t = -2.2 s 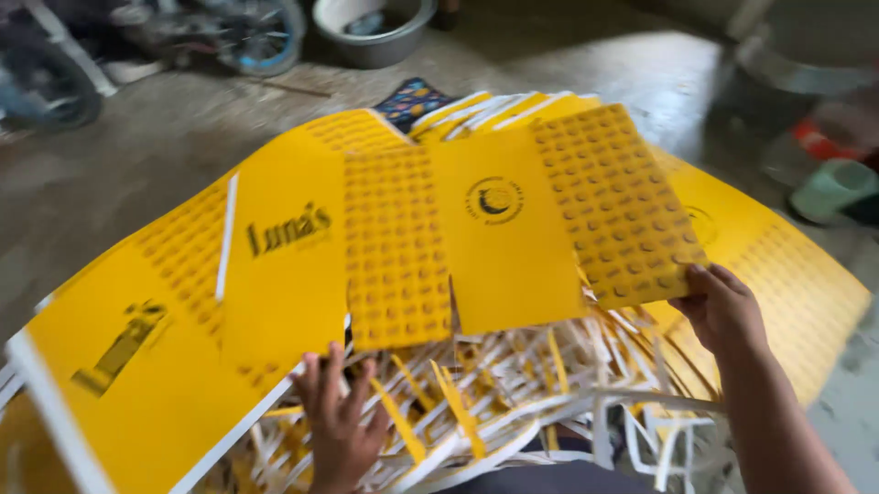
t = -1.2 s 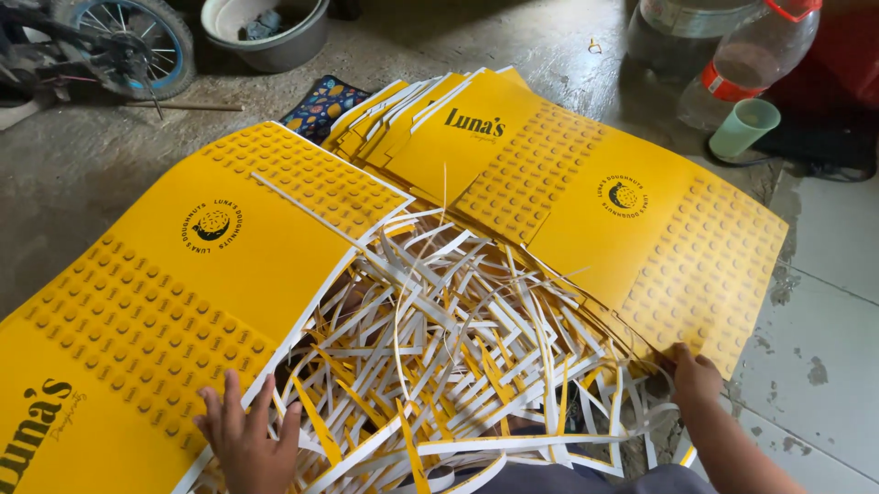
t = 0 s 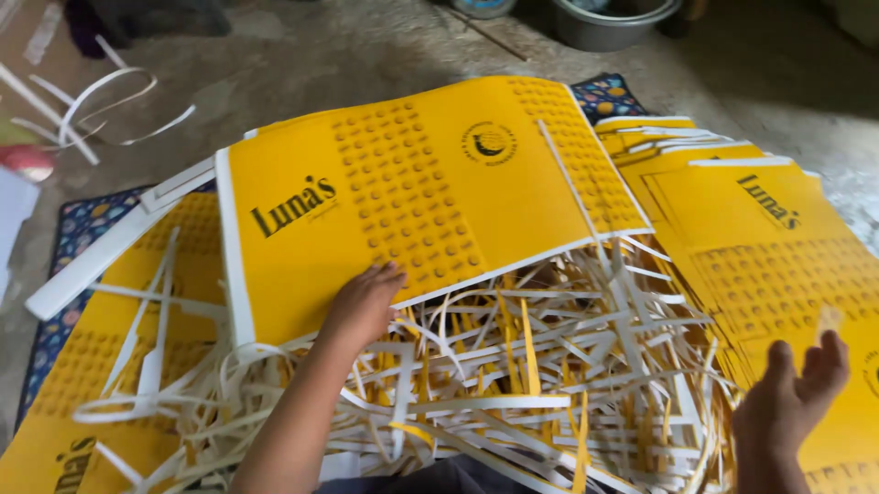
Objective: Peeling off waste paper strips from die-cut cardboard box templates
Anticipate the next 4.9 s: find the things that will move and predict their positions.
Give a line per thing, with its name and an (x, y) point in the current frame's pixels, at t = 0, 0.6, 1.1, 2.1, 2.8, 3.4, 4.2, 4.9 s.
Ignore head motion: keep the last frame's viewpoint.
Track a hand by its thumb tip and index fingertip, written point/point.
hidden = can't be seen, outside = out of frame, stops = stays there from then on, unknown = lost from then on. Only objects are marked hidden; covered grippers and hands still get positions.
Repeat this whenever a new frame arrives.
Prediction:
yellow Luna's box template: (426, 195) (415, 197) (382, 169) (443, 217) (423, 210) (415, 208) (423, 202) (428, 198)
white notched waste paper strip: (233, 247) (221, 257) (126, 195) (285, 302) (387, 370) (380, 362) (390, 360) (363, 349)
long white waste paper strip: (474, 280) (459, 287) (429, 238) (496, 326) (536, 221) (532, 227) (537, 227) (545, 238)
left hand: (395, 312)/(404, 273) (366, 304)/(406, 282) (374, 253)/(397, 220) (281, 360)/(249, 341) (273, 355)/(258, 340) (252, 333)/(251, 331) (267, 333)/(267, 343) (352, 346)/(352, 360)
right hand: (785, 350)/(830, 337) (568, 320)/(563, 308) (531, 315)/(529, 286) (473, 315)/(483, 266) (410, 259)/(406, 231) (395, 259)/(396, 228) (395, 257)/(399, 225) (397, 247)/(410, 217)

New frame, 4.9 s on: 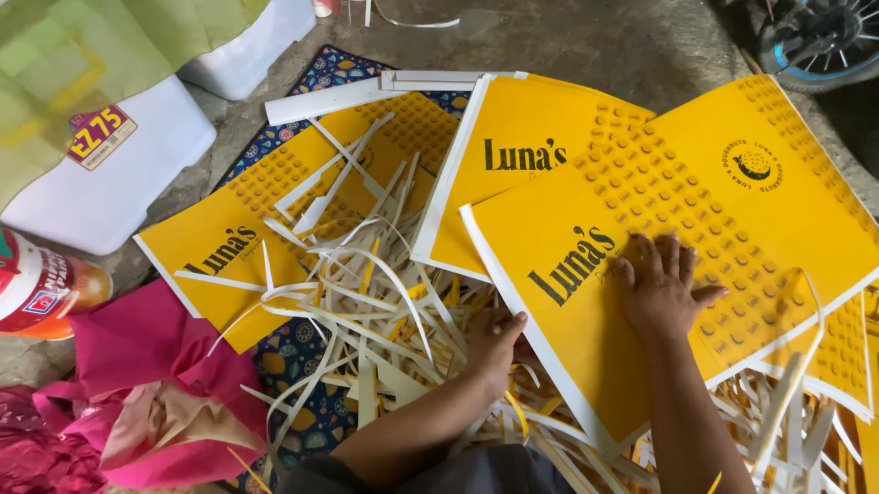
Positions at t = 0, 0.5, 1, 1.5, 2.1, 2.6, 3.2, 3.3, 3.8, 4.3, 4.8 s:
yellow Luna's box template: (680, 233) (690, 241) (700, 238) (703, 239) (714, 251) (715, 255) (711, 250) (707, 255) (707, 252) (699, 255) (700, 249)
white notched waste paper strip: (529, 322) (531, 320) (516, 320) (534, 294) (512, 202) (508, 208) (492, 206) (470, 210) (475, 214) (463, 233) (476, 215)
long white waste paper strip: (769, 349) (769, 355) (769, 360) (745, 371) (701, 371) (699, 368) (694, 363) (692, 363) (689, 363) (689, 364) (676, 360)
left hand: (523, 314)/(513, 325) (531, 315)/(499, 312) (544, 354)/(535, 365) (549, 357)/(540, 339) (483, 290)/(467, 272) (481, 290)/(463, 268) (487, 284)/(474, 266) (484, 283)/(472, 269) (485, 296)/(472, 275) (483, 312)/(466, 287) (548, 255)/(550, 218)
right hand: (620, 258)/(642, 238) (626, 251)/(647, 234) (630, 252)/(651, 235) (637, 261)/(655, 234) (615, 251)/(636, 236) (597, 256)/(624, 235) (594, 257)/(620, 235) (593, 257)/(620, 234) (593, 257)/(619, 235) (592, 261)/(619, 237) (559, 332)/(543, 329)

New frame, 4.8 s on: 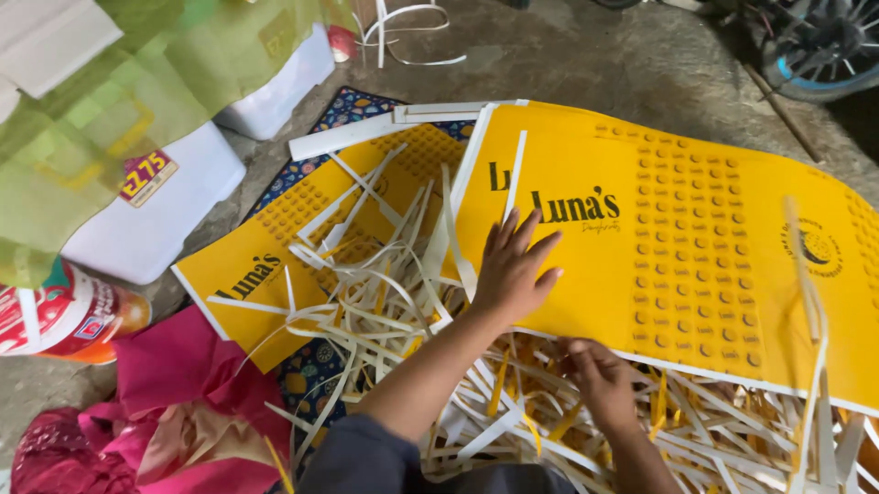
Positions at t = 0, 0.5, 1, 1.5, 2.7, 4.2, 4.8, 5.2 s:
yellow Luna's box template: (707, 258) (716, 253) (719, 258) (732, 265) (696, 270) (702, 268) (611, 209) (621, 208)
long white waste paper strip: (694, 370) (696, 369) (705, 370) (710, 371) (722, 413) (708, 421) (654, 385) (681, 381)
left hand: (558, 270)/(558, 234) (571, 259)/(569, 227) (572, 260)/(572, 225) (574, 262)/(568, 226) (654, 309)/(655, 266) (652, 306)/(655, 262) (513, 206)/(535, 177) (684, 288)/(680, 246)
right hand: (574, 346)/(559, 343) (571, 310)/(574, 344) (604, 356)/(588, 370) (708, 365)/(690, 375) (674, 380)/(656, 386) (627, 379)/(610, 388) (578, 421)/(564, 439) (686, 407)/(669, 414)

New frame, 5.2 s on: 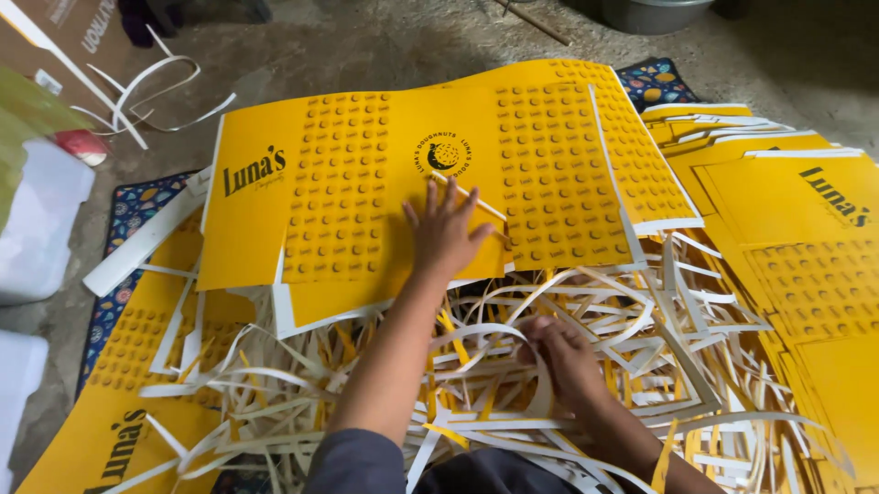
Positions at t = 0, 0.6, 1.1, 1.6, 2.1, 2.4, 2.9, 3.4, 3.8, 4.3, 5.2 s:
yellow Luna's box template: (405, 185) (378, 186) (430, 171) (440, 164) (438, 142) (437, 143) (438, 162) (439, 162) (422, 176) (421, 173) (422, 180)
thin white waste paper strip: (611, 172) (568, 220) (580, 257) (574, 250) (568, 238) (566, 246) (544, 298) (539, 298) (529, 322) (519, 315) (516, 330)
left hand: (489, 225)/(472, 189) (438, 266)/(421, 208) (448, 205)/(439, 176) (500, 215)/(479, 180) (492, 196)/(472, 165) (488, 195)/(470, 165) (465, 243)/(456, 197) (464, 241)/(457, 197) (435, 270)/(432, 223) (433, 265)/(431, 221) (424, 282)/(424, 235)
right hand: (543, 320)/(533, 335) (559, 310)/(552, 315) (504, 347)/(502, 350) (490, 332)/(488, 352) (486, 320)/(482, 338) (491, 330)/(487, 349) (503, 320)/(495, 332) (520, 315)/(510, 333) (512, 319)/(498, 331) (504, 315)/(498, 331) (545, 304)/(532, 320)

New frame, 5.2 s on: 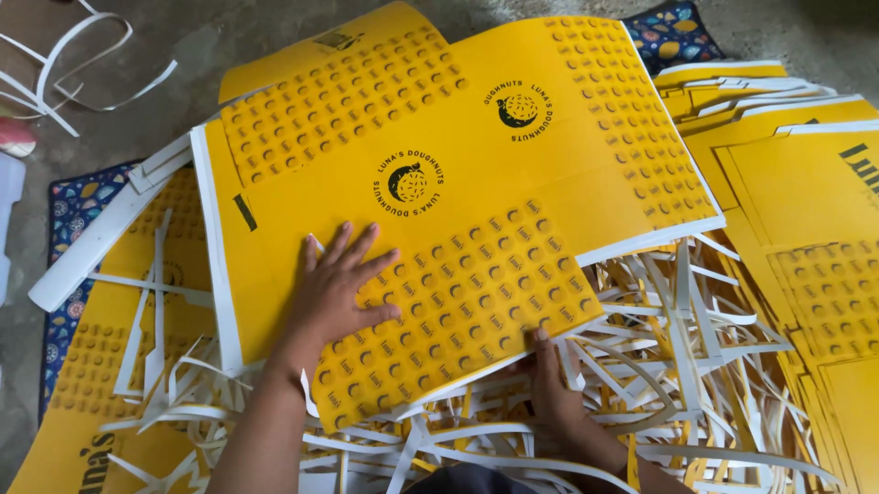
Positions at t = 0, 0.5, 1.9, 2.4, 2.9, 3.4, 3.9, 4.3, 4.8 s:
thin white waste paper strip: (508, 361) (504, 367) (499, 361) (501, 362) (507, 351) (507, 350) (505, 375) (501, 380) (504, 301)
right hand: (542, 332)/(526, 348) (541, 339)/(525, 355) (542, 350)/(538, 343) (541, 363)/(524, 366) (536, 342)/(532, 356) (532, 335)/(533, 352) (541, 351)/(547, 371) (557, 358)/(538, 376) (608, 295)/(590, 320)

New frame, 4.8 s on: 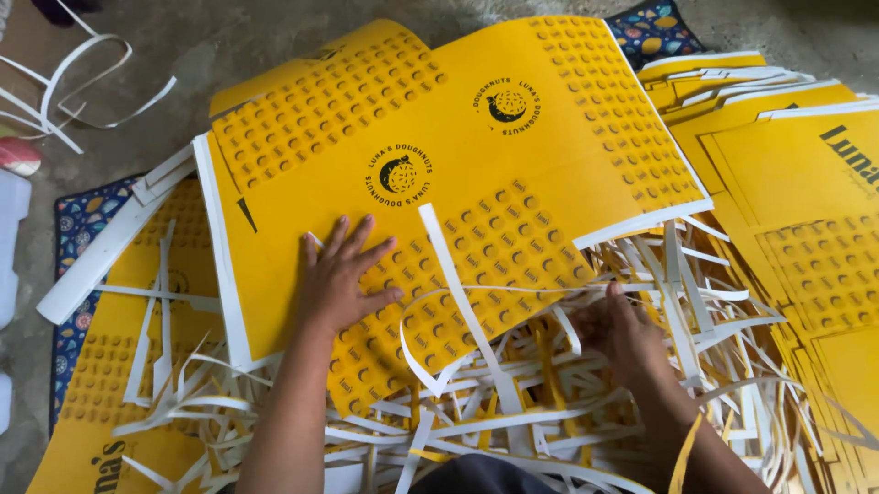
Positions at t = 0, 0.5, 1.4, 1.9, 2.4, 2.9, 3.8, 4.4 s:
yellow Luna's box template: (382, 181) (361, 177) (313, 211) (528, 188) (821, 265) outside outside outside
thin white waste paper strip: (501, 290) (524, 358) hidden hidden hidden hidden hidden hidden
left hand: (402, 294)/(396, 240) (395, 278)/(384, 230) (444, 265)/(450, 237) (681, 438)/(749, 449) (580, 362)/(592, 322) (528, 366)/(537, 334) (559, 410)/(606, 411) (428, 405)/(410, 358)
right hand: (600, 276)/(586, 304) (612, 333)/(611, 367) (644, 419)/(625, 420) (790, 425)/(800, 377) outside outside outside (566, 262)/(564, 221)

